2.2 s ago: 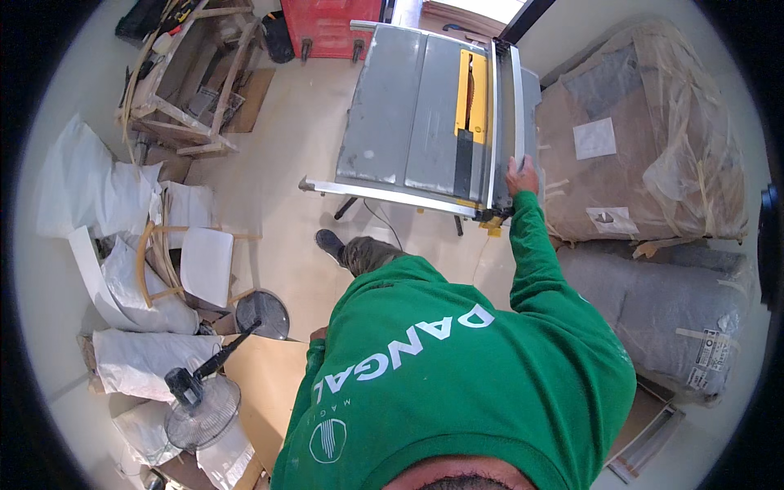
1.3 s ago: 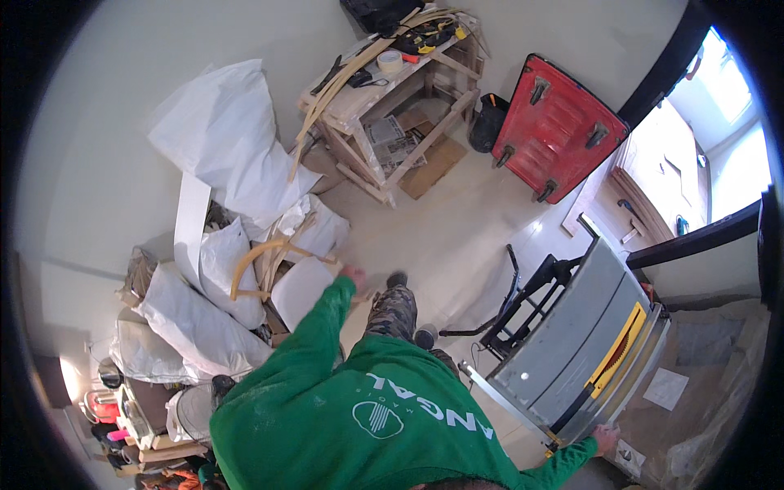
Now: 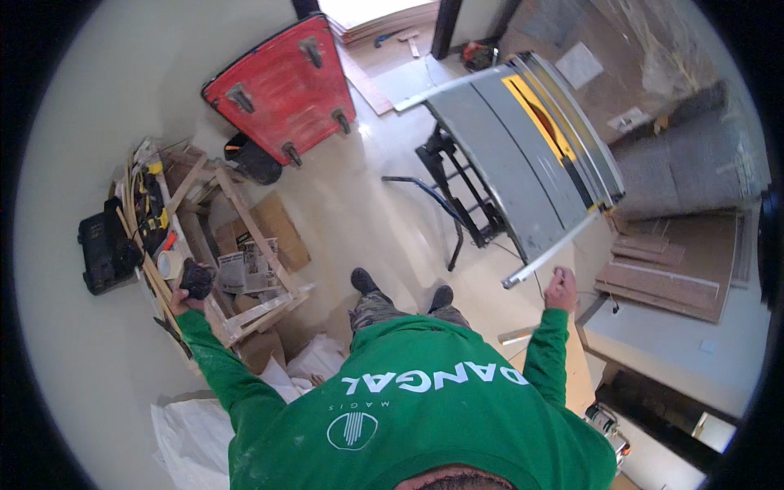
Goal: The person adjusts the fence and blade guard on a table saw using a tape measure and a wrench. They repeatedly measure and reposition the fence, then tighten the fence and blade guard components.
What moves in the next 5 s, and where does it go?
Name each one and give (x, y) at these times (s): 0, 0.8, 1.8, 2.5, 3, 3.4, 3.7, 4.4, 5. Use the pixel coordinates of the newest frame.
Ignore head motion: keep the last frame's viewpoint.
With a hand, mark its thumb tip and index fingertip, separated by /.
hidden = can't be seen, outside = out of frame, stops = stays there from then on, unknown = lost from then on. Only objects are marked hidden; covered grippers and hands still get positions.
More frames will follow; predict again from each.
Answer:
black tape measure with green blade: (196, 279) (530, 287) (461, 224) (463, 185) (451, 198) (461, 195) (467, 202) (473, 203) (475, 215)
left hand: (181, 292)/(187, 262) (517, 266)/(519, 253) (447, 217)/(442, 224) (451, 182)/(442, 187) (438, 195)/(430, 202) (449, 191)/(441, 199) (454, 199)/(449, 203) (462, 197)/(455, 200) (463, 212)/(457, 218)
right hand: (559, 273)/(558, 268) (515, 279)/(514, 273) (587, 192)/(577, 194) (578, 211)/(575, 213) (577, 211)/(573, 212) (580, 210)/(576, 211) (590, 209)/(586, 212) (592, 188)/(610, 163) (591, 187)/(595, 171)

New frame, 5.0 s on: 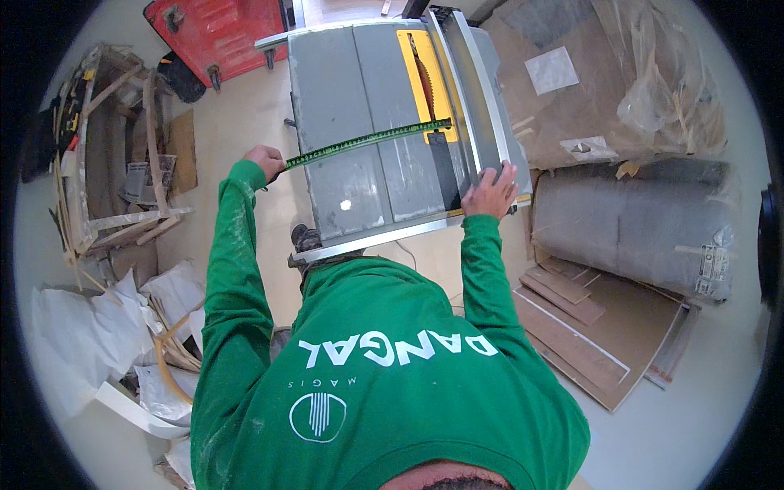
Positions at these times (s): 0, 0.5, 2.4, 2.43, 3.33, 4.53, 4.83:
black tape measure with green blade: (274, 169) (287, 164) (274, 148) (271, 148) (250, 218) (285, 249) (278, 218)
long aluminium profile bar: (486, 93) (493, 108) (487, 117) (485, 117) (479, 115) stops
silver table saw rip fence: (459, 100) (479, 111) stops
left hand: (281, 165)/(277, 171) (297, 158)/(291, 164) (289, 141)/(284, 141) (287, 141)/(283, 142) (261, 199)/(256, 204) (294, 237)/(288, 243) (288, 208)/(281, 215)
right hand: (476, 188)/(487, 170) (527, 171)/(525, 169) (513, 181)/(508, 182) (512, 181)/(507, 182) (468, 199)/(461, 192) (521, 166)/(512, 160) (526, 180)/(525, 159)

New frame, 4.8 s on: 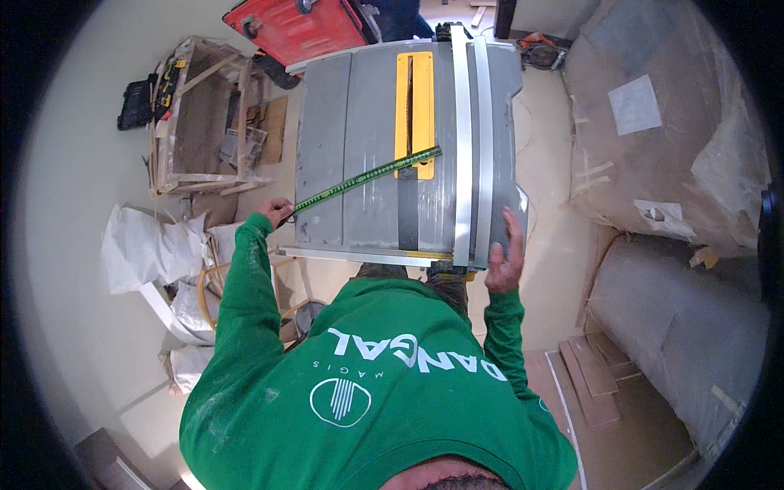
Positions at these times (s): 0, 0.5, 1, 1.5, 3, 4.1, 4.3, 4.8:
black tape measure with green blade: (284, 214) (298, 191) (308, 184) (282, 206) (317, 274) (302, 191) (304, 183) (303, 166)
long aluminium profile bar: (486, 145) (485, 131) (488, 127) (482, 128) (485, 131) (488, 134) (488, 136) (490, 142)
left hand: (292, 209)/(290, 213) (307, 188)/(305, 190) (313, 182)/(312, 180) (294, 197)/(292, 201) (324, 263)/(323, 264) (309, 189)/(308, 188) (310, 180)/(309, 179) (311, 164)/(307, 163)
right hand: (498, 240)/(510, 213) (484, 208)/(491, 187) (470, 208)/(487, 185) (463, 211)/(476, 195) (485, 208)/(477, 203) (503, 212)/(499, 194) (483, 214)/(488, 196) (499, 225)/(499, 205)

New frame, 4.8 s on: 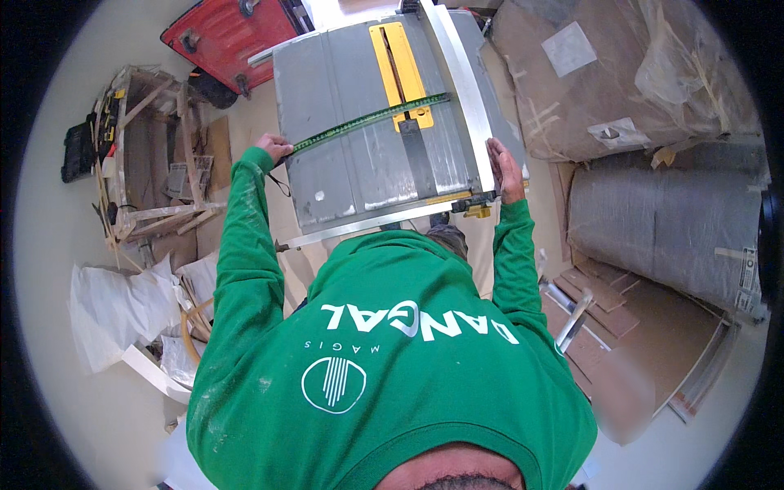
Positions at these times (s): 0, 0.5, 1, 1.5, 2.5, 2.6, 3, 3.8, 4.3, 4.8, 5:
right hand: (504, 153)/(492, 141) (495, 145)/(488, 130) (487, 136)/(480, 122) (485, 135)/(479, 119) (465, 152)/(475, 125) (465, 154)/(475, 126) (466, 153)/(478, 127) (459, 148)/(472, 124) unknown

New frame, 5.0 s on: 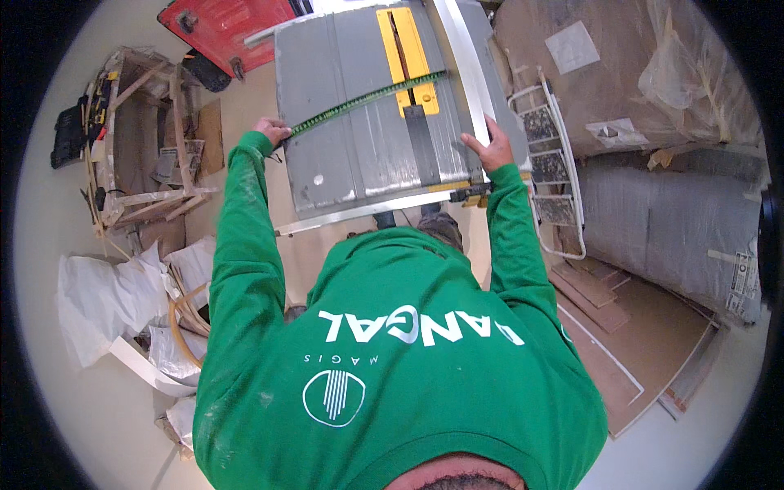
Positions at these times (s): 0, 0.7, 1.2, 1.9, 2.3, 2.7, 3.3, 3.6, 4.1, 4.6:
black tape measure with green blade: (281, 136) (281, 135) (283, 138) (272, 179) (286, 179) (293, 178) (340, 159) (434, 176) (539, 178) (503, 162)
long aluminium profile bar: (470, 76) (469, 71) (468, 68) (467, 63) (466, 61) (469, 63) (481, 94) (487, 90) stops
silver table saw rip fence: (457, 82) (457, 82) (457, 82) (457, 82) (457, 82) (457, 82) (457, 82) (457, 82) (457, 82) (439, 80)
left hand: (289, 131)/(284, 130) (291, 132)/(285, 132) (290, 134)/(286, 134) (259, 156)/(271, 155) (272, 156)/(283, 156) (272, 151)/(285, 147) (337, 124)/(333, 119) (447, 141)/(443, 130) (487, 145)/(457, 119) (464, 147)/(438, 141)

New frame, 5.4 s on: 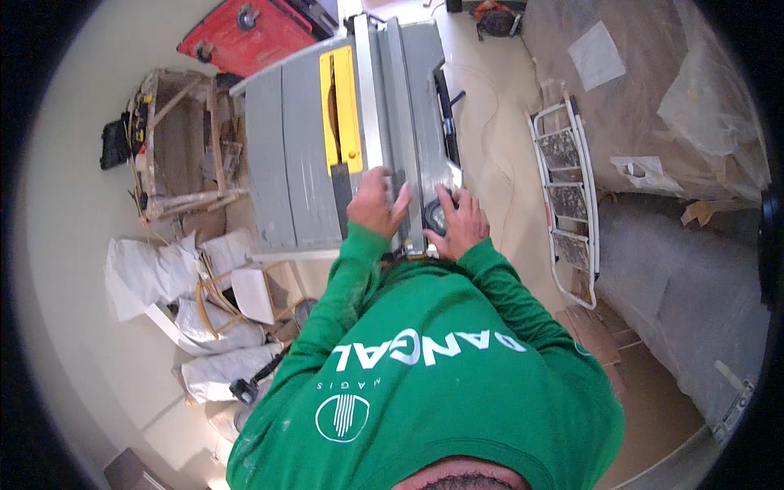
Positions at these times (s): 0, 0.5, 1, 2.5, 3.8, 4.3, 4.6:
long aluminium profile bar: (403, 122) (416, 106) (337, 91) (346, 99) stops
left hand: (411, 189)/(386, 172) (431, 170)/(405, 144) (362, 159)/(344, 153) (358, 158)/(357, 160) (351, 157)/(359, 167) (355, 154)/(358, 167) (357, 154)/(360, 167)

